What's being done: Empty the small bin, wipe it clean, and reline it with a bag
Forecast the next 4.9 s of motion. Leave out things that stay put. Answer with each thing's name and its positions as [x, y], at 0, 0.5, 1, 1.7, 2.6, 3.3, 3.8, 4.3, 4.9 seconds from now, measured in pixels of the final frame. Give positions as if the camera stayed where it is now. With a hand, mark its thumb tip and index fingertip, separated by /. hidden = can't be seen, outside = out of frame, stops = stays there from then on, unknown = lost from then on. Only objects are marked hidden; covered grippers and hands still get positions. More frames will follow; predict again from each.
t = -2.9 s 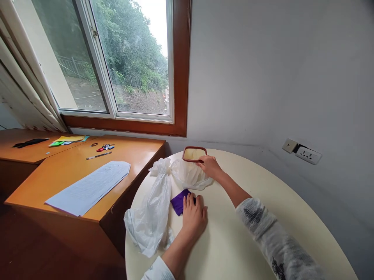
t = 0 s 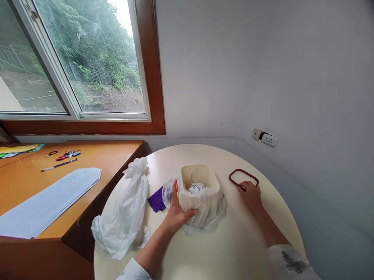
small cream plastic bin: hidden hidden [199, 196] [200, 204] stops
brown bin rim ring: [244, 180] [249, 186] [255, 193] [258, 196] stops
white bin liner with paper trash: hidden hidden [201, 206] [200, 207] [197, 206] [200, 192] [202, 187] [205, 179] [203, 163]
right hand: [239, 186]/[239, 188] [238, 188]/[243, 194] [239, 189]/[244, 197] [221, 193]/[220, 196] [219, 202]/[218, 203] [235, 175]/[235, 175] [256, 179]/[254, 172] [281, 178]/[272, 171] [265, 138]/[265, 142]

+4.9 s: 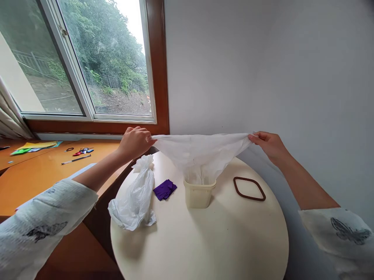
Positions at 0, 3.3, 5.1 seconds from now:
small cream plastic bin: [199, 193] [183, 162] [187, 157]
white bin liner with paper trash: [201, 156] [145, 191] [184, 191]
left hand: [155, 140]/[150, 143] [159, 175]/[152, 185] unknown
right hand: [248, 136]/[249, 140] [190, 179]/[193, 172] [196, 196]/[195, 189]

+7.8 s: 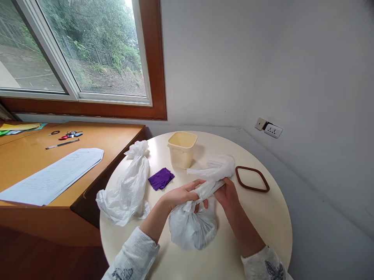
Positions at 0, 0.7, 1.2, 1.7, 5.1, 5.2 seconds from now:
white bin liner with paper trash: [195, 213] [191, 204] [190, 206] [187, 209] [209, 204] [209, 204]
left hand: [200, 202]/[211, 182] [192, 192]/[203, 190] [195, 184]/[200, 193] [196, 202]/[202, 206] [209, 184]/[209, 180] [210, 186]/[210, 182]
right hand: [219, 174]/[215, 169] [251, 169]/[256, 167] [210, 201]/[201, 173] [217, 188]/[208, 182] [208, 186]/[208, 182] [210, 185]/[209, 181]

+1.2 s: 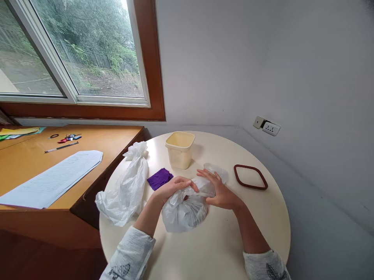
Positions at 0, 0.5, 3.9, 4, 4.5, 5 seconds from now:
white bin liner with paper trash: [187, 205] [185, 208] [206, 202] [206, 202] [202, 196] [194, 185]
left hand: [192, 183]/[197, 192] [192, 201]/[199, 205] [206, 183]/[206, 179] [206, 184]/[207, 181] [202, 186]/[199, 184] unknown
right hand: [207, 199]/[198, 172] [214, 186]/[205, 181] [205, 185]/[205, 181] [207, 184]/[206, 180] [212, 175]/[211, 165] [194, 184]/[195, 184]

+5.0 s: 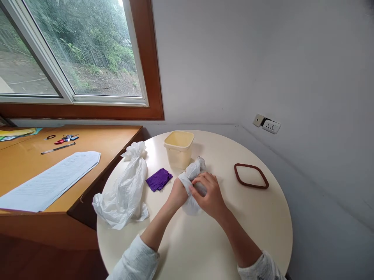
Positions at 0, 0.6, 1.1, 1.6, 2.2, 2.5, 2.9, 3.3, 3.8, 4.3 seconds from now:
white bin liner with paper trash: [193, 187] [194, 186] [197, 190] [198, 194] [197, 195] [195, 198] [194, 191] [195, 187] [204, 184] [205, 183]
right hand: [194, 186]/[194, 185] [195, 187]/[192, 187] [202, 181]/[200, 181] [206, 180]/[200, 177] [206, 182]/[202, 165] [204, 181]/[199, 185] [202, 183]/[197, 183] [190, 194]/[191, 176] [202, 176]/[202, 176] [198, 181]/[201, 175]

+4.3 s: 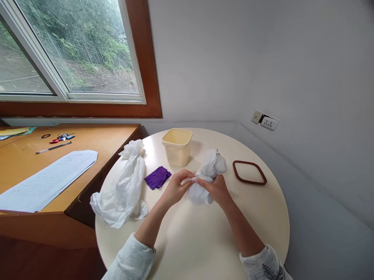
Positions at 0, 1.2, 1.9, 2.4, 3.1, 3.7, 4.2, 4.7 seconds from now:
white bin liner with paper trash: [204, 180] [205, 186] [206, 186] [203, 184] [226, 139] [225, 142] [224, 144] [222, 145]
left hand: [196, 179]/[196, 181] [201, 184]/[200, 188] [197, 180]/[198, 183] [189, 171]/[191, 176] [186, 171]/[187, 176] [185, 171]/[188, 176] [185, 171]/[187, 175] [181, 173]/[184, 177]
right hand: [197, 178]/[200, 172] [205, 171]/[206, 176] [211, 168]/[212, 169] [199, 184]/[198, 169] [225, 134]/[228, 132] [223, 138]/[227, 138] unknown

